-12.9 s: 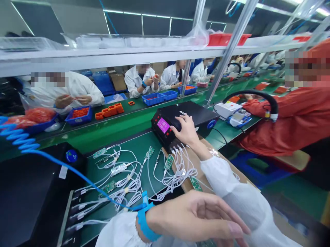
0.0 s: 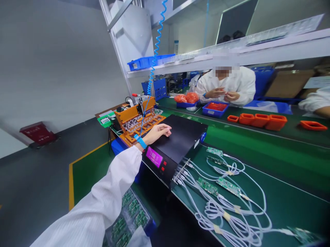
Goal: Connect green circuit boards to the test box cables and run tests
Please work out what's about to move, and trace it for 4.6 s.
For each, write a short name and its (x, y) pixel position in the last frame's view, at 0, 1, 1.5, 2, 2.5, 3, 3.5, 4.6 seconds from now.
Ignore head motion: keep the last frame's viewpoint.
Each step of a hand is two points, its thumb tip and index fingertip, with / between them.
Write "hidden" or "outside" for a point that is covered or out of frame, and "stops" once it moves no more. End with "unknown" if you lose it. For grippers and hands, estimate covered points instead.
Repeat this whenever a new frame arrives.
green circuit board: (207, 186) (207, 186) (207, 186) (207, 186) (207, 186) (214, 187) (221, 187) hidden
left hand: (171, 129)/(171, 130) (172, 129)/(171, 129) (171, 129)/(171, 129) (172, 129)/(171, 129) (172, 129)/(171, 129) (173, 129)/(171, 130) (218, 178)/(215, 173) (210, 181)/(214, 190)

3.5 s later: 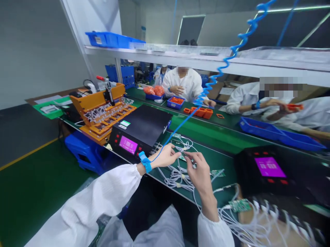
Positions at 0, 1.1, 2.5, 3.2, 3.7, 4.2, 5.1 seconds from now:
green circuit board: (183, 157) hidden (187, 144) (188, 141) (194, 137) hidden hidden
bundle of white test cables: (179, 177) (178, 177) (181, 177) (183, 175) (184, 174) (181, 176) (187, 180)
left hand: (180, 152)/(178, 150) (175, 156)/(177, 162) (190, 152)/(187, 161) (190, 147)/(189, 156) (180, 151)/(183, 155) (181, 158)/(175, 151) (190, 155)/(191, 160)
right hand: (187, 157)/(183, 153) (171, 148)/(172, 161) (190, 132)/(195, 143) (188, 128)/(195, 139) (188, 137)/(197, 140) (185, 157)/(182, 154) (184, 153)/(187, 157)

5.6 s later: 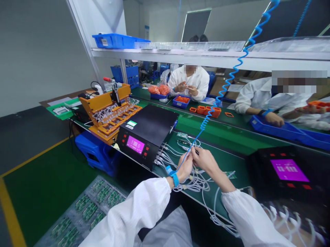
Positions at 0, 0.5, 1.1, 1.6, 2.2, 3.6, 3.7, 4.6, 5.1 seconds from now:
green circuit board: hidden hidden hidden hidden hidden (211, 135) (207, 138) (196, 134) (193, 134)
green circuit board: hidden hidden (194, 139) hidden hidden (211, 135) (207, 138) (196, 134) (193, 134)
green circuit board: (183, 141) (183, 141) (183, 141) hidden hidden (211, 135) (206, 138) (196, 133) (193, 134)
bundle of white test cables: (194, 180) (195, 180) (191, 177) (190, 177) (189, 177) (191, 177) (190, 176) stops
left hand: (195, 150)/(195, 158) (197, 157)/(198, 163) (196, 150)/(195, 162) unknown
right hand: (190, 146)/(193, 157) (194, 132)/(198, 145) (200, 124)/(201, 134) (181, 141)/(179, 140) (190, 143)/(188, 143) (205, 128)/(211, 134) (203, 130)/(209, 136) (191, 126)/(191, 131) (182, 135)/(181, 132)

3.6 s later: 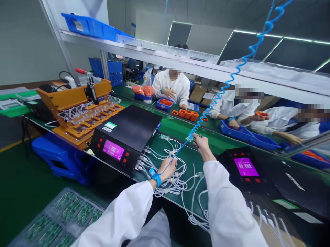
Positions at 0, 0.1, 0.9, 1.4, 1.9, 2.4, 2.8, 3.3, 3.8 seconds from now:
green circuit board: (190, 138) (186, 141) (177, 136) (174, 137) (171, 138) (180, 133) (173, 134) (178, 138) (180, 135)
green circuit board: (190, 138) (186, 141) (177, 136) (174, 137) (171, 138) (180, 133) (173, 134) (178, 138) (180, 135)
green circuit board: (190, 138) (186, 141) (177, 136) (174, 137) (171, 138) (181, 133) (173, 134) (179, 137) (180, 135)
green circuit board: (165, 137) (165, 137) (165, 137) (167, 139) (168, 141) (171, 139) (173, 137) (178, 139) (179, 137)
left hand: (177, 157)/(176, 164) (174, 153)/(174, 157) (171, 148)/(168, 147) (165, 145)/(165, 143) (168, 135)/(170, 141) (171, 144)/(172, 151) (180, 139)/(178, 142) (179, 141)/(178, 149) (171, 140)/(169, 139)
right hand: (185, 131)/(190, 137) (184, 133)/(188, 139) (172, 129)/(172, 134) (164, 137)/(164, 134) (172, 139)/(170, 137) (183, 139)/(179, 137) (176, 138)/(171, 134) (177, 134)/(181, 138) (180, 133)/(181, 136)

